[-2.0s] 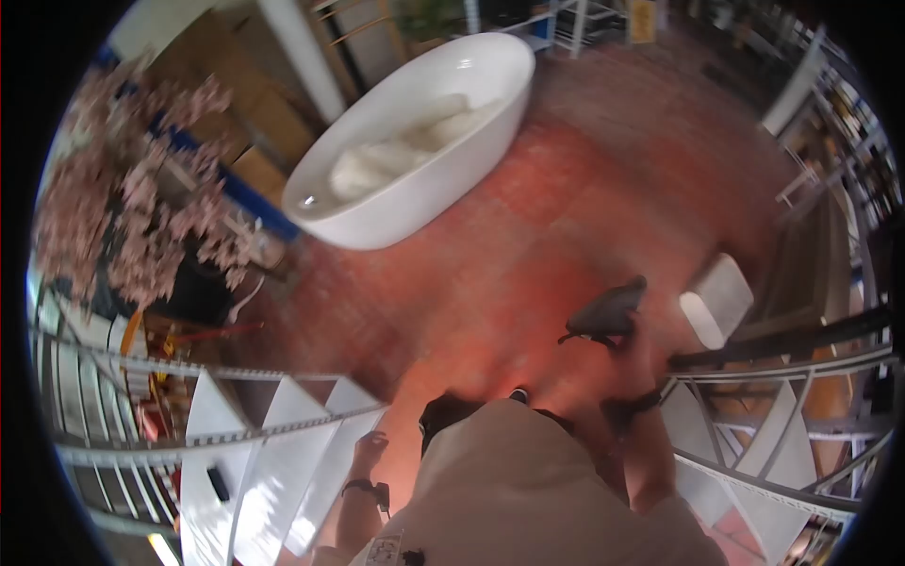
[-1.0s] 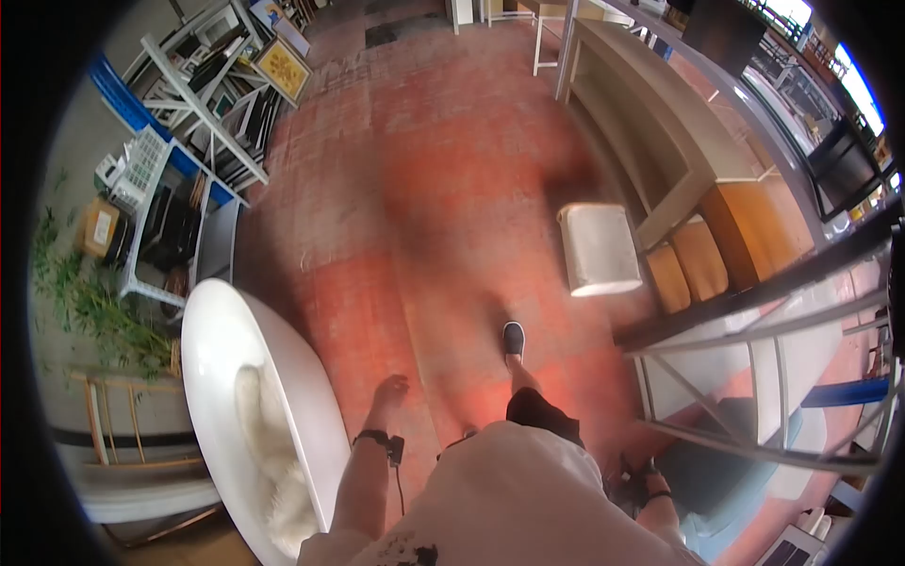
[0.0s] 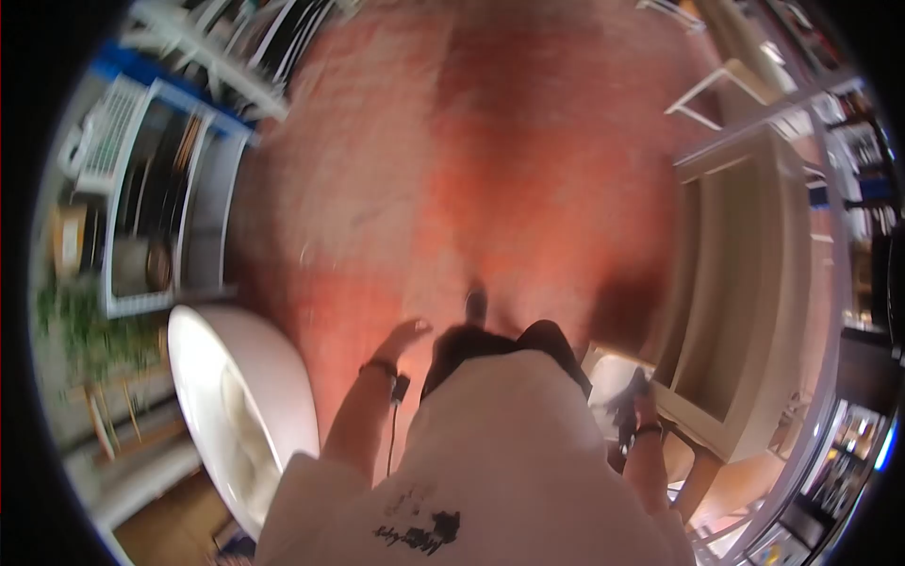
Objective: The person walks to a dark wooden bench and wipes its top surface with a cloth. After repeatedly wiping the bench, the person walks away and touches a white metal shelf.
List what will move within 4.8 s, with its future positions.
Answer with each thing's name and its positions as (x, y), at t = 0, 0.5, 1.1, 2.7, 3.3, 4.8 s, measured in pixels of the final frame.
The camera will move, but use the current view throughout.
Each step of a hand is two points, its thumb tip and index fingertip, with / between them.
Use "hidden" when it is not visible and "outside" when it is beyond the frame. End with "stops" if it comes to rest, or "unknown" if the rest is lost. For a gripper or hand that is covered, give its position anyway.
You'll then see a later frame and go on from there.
dark grey cloth: (629, 396) (656, 269) (667, 83) hidden outside outside
left hand: (430, 330)/(430, 329) (506, 164)/(493, 169) (534, 32)/(531, 42) outside outside outside
right hand: (634, 393)/(640, 379) (666, 259)/(672, 255) (652, 43)/(651, 37) outside outside outside

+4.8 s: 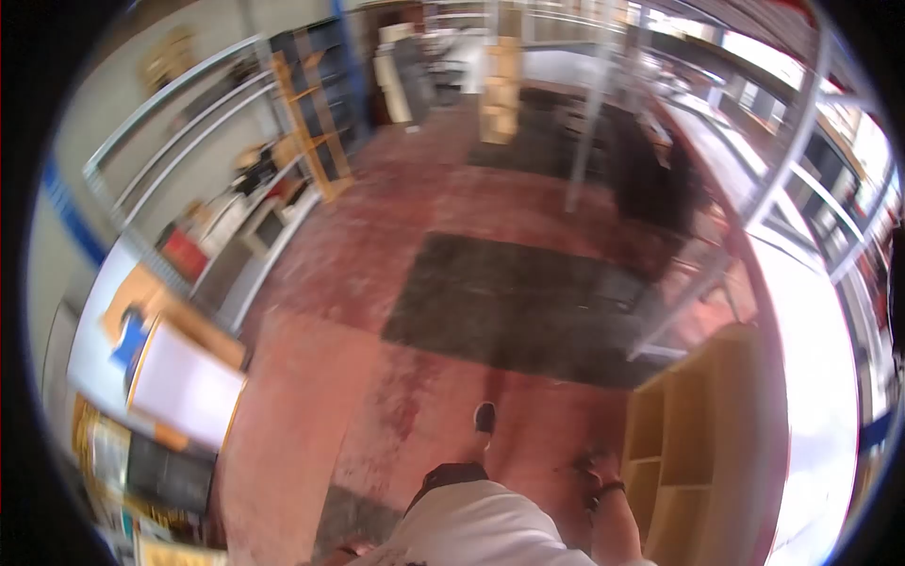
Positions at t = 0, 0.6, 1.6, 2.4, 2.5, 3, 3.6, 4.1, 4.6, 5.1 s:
dark grey cloth: (587, 461) (635, 323) (639, 199) (643, 175) (642, 170) (596, 166) (531, 165) (603, 171) (649, 198) (645, 200)
grey work glove with orange cuff: hidden hidden (610, 114) (610, 114) (610, 114) (610, 114) (592, 115) (576, 116) (587, 123) (668, 131)
left hand: (384, 533)/(383, 534) (454, 269)/(453, 268) (497, 165)/(498, 167) (521, 146)/(519, 150) (523, 141)/(522, 145) (572, 112)/(576, 113) (604, 122)/(610, 122) (575, 117)/(578, 117) (578, 117)/(582, 120) (651, 118)/(662, 119)
right hand: (586, 459)/(588, 447) (639, 323)/(648, 318) (626, 196)/(638, 201) (636, 177)/(648, 178) (635, 171)/(648, 172) (616, 166)/(624, 174) (531, 162)/(533, 167) (600, 166)/(604, 174) (639, 195)/(651, 199) (635, 198)/(646, 204)

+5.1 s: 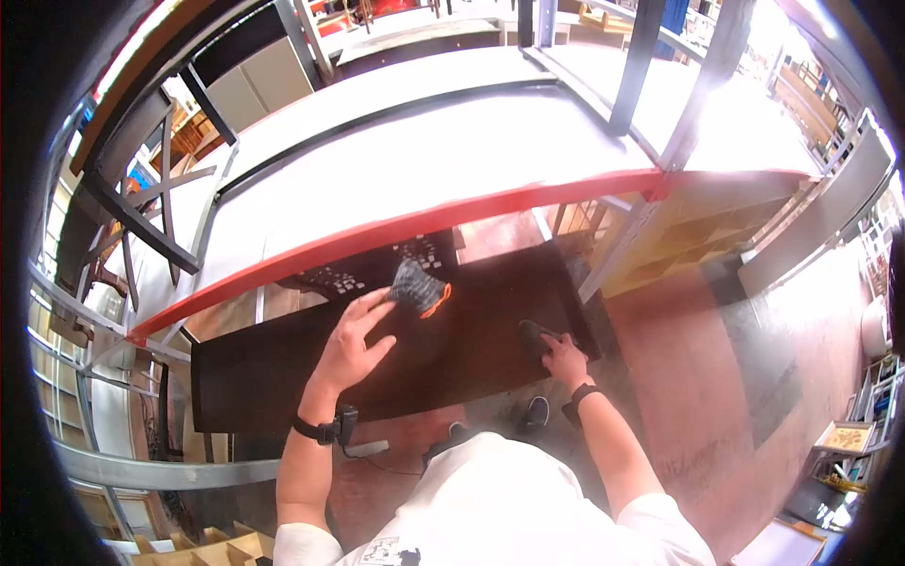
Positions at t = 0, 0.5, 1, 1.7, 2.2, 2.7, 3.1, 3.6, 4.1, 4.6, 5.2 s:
dark grey cloth: (537, 338) (533, 330) (533, 332) (524, 322) (439, 360) (537, 328) (415, 375) (531, 301) (385, 355) (511, 309) (386, 329)
grey work glove with orange cuff: (419, 287) (445, 175) (431, 139) (448, 168) stops
left hand: (391, 341)/(393, 304) (448, 220)/(436, 172) (446, 181)/(421, 136) (358, 326)/(358, 317) (357, 433)/(355, 429) (350, 417)/(338, 416) (357, 421)/(337, 408) (353, 423)/(317, 391) (345, 423)/(316, 388) (343, 420)/(304, 384) (344, 422)/(305, 384)
right hand: (546, 356)/(545, 334) (546, 348)/(541, 326) (545, 348)/(541, 326) (534, 341)/(531, 310) (445, 376)/(426, 355) (532, 340)/(539, 313) (416, 396)/(405, 374) (526, 316)/(537, 292) (387, 375)/(375, 358) (510, 326)/(519, 303) (386, 347)/(377, 327)

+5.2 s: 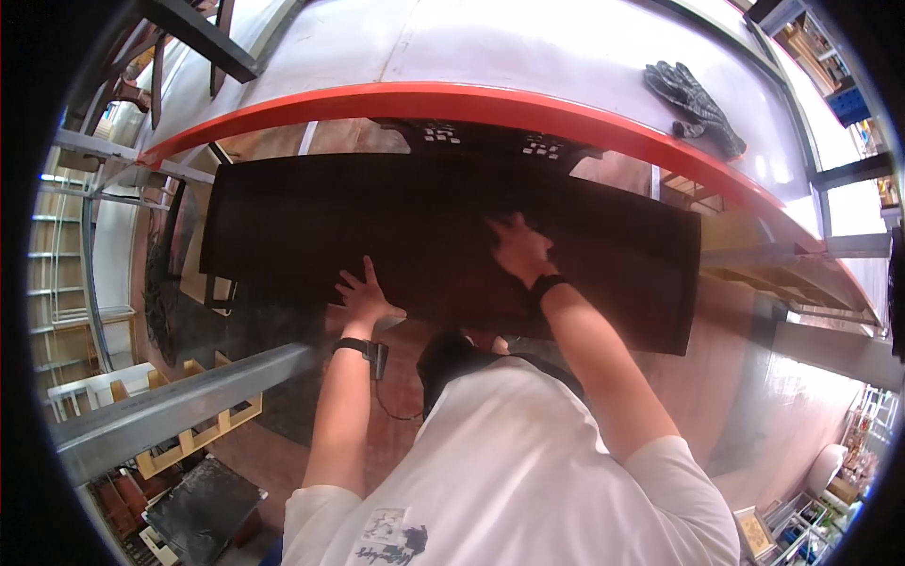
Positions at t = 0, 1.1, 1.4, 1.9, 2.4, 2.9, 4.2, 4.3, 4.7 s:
dark grey cloth: (502, 226) (450, 251) (436, 286) (662, 258) (577, 229) (564, 239) (364, 236) (372, 234) (635, 231)
right hand: (494, 250)/(490, 219) (451, 278)/(434, 252) (438, 313)/(416, 296) (649, 271)/(670, 260) (566, 251)/(576, 221) (554, 259)/(555, 228) (370, 255)/(362, 231) (379, 250)/(373, 226) (624, 241)/(643, 228)

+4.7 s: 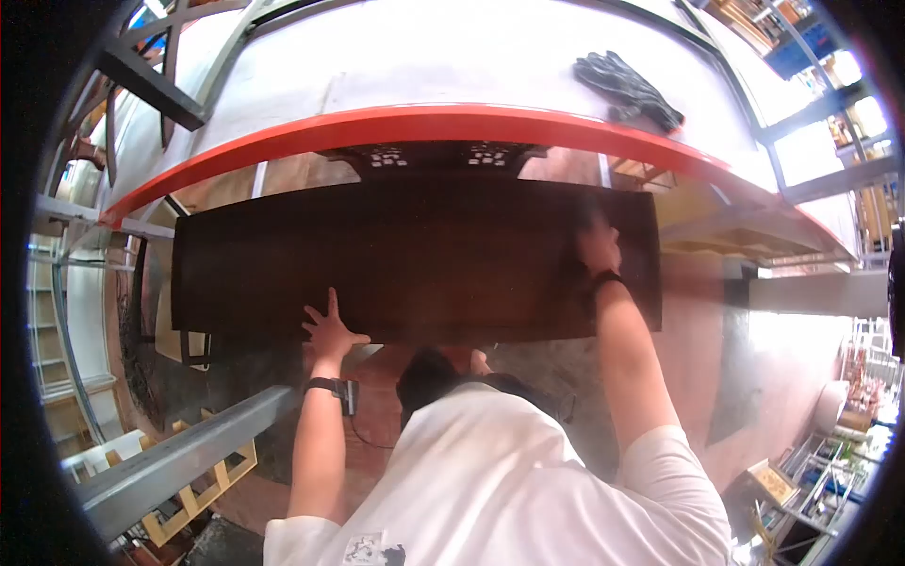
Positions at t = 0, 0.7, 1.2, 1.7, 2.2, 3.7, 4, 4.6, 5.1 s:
dark grey cloth: (590, 221) (447, 306) (558, 292) (545, 314) (574, 309) (520, 287) (402, 327) (592, 302) (420, 320)
right hand: (581, 232)/(597, 216) (442, 329)/(434, 296) (551, 309)/(564, 281) (546, 337)/(544, 304) (569, 331)/(577, 302) (510, 306)/(511, 274) (416, 348)/(391, 332) (588, 329)/(597, 303) (425, 350)/(409, 328)

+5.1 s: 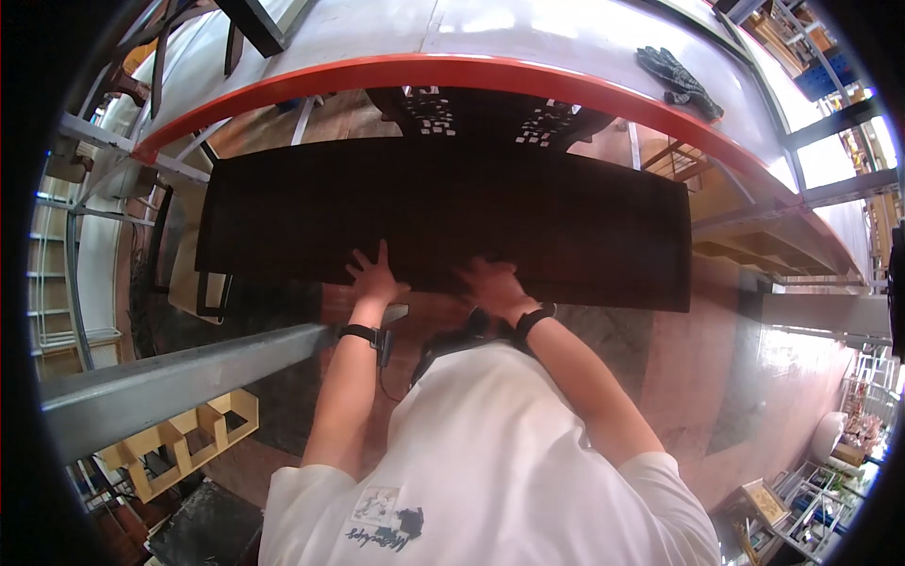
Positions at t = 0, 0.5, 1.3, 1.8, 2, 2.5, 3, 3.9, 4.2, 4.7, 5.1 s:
dark grey cloth: (470, 270) (617, 236) (467, 252) (653, 216) (672, 232) (494, 174) (487, 170) (530, 169) (433, 213) (644, 179) (660, 212)
right hand: (471, 300)/(457, 277) (609, 252)/(623, 226) (469, 269)/(455, 242) (641, 228)/(655, 210) (658, 246)/(674, 231) (490, 194)/(489, 167) (491, 185)/(483, 164) (525, 184)/(527, 159) (435, 232)/(426, 208) (633, 189)/(650, 177) (649, 220)/(668, 208)

